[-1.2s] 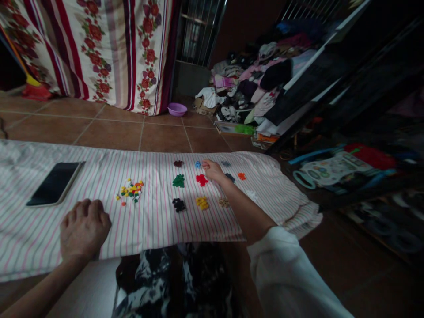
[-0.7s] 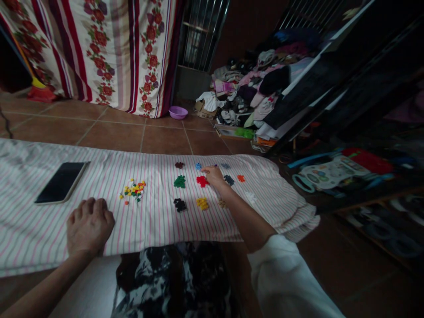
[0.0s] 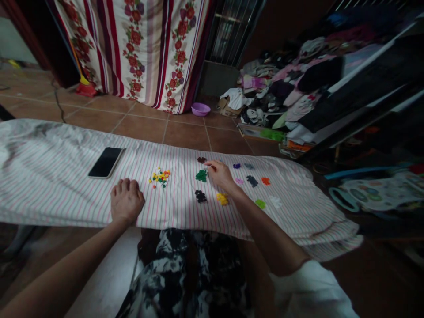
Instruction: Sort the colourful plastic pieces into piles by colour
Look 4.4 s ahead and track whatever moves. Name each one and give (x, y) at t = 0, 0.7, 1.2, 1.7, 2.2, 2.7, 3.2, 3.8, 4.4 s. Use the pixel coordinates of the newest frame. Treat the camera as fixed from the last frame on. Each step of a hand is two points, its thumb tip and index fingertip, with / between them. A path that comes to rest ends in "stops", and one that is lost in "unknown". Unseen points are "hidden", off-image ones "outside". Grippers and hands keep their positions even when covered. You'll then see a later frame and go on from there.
small white plastic piece: hidden hidden (167, 183) (171, 176) (220, 176) (290, 205) (281, 203) hidden hidden
right hand: (211, 168)/(204, 166) (171, 181)/(165, 179) (170, 181)/(165, 177) (173, 179)/(168, 174) (223, 182)/(218, 175) (294, 210)/(291, 206) (286, 207)/(281, 203) (288, 205)/(285, 198) (194, 180)/(187, 176)

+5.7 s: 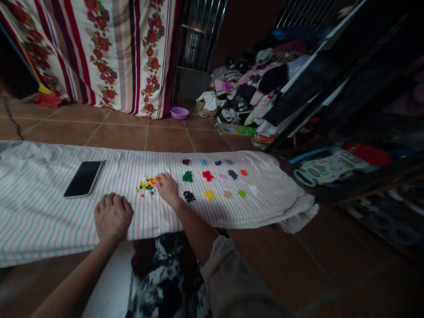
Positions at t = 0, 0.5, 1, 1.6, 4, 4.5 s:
small yellow plastic piece: (156, 178) (158, 177) (196, 178) (211, 193) hidden hidden
right hand: (158, 181)/(155, 180) (159, 178)/(156, 177) (196, 181)/(194, 177) (214, 195)/(209, 192) (249, 171)/(249, 171) (244, 171)/(242, 169)

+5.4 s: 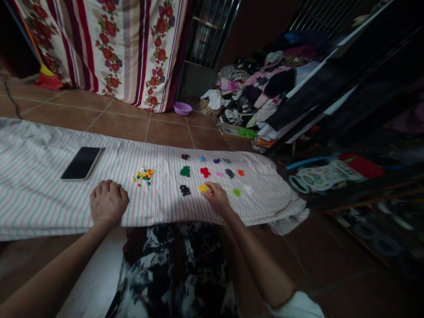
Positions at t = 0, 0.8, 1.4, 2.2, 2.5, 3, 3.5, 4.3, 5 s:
small white plastic piece: hidden hidden hidden (150, 178) (153, 176) (212, 177) (229, 183) (251, 190) hidden
right hand: (204, 192)/(204, 184) (205, 189)/(202, 187) (178, 183)/(174, 182) (153, 182)/(149, 181) (156, 178)/(154, 179) (217, 182)/(215, 179) unknown

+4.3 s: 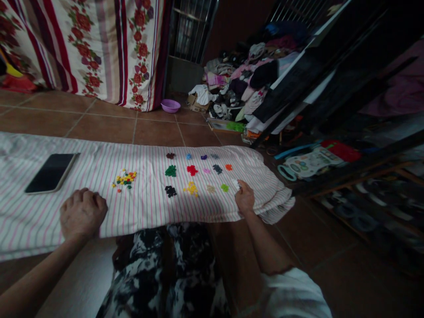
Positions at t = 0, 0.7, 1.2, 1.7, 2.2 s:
right hand: (240, 191)/(236, 181) (237, 189)/(236, 180) (160, 197)/(150, 194) (136, 178)/(129, 176) (136, 178)/(134, 177)

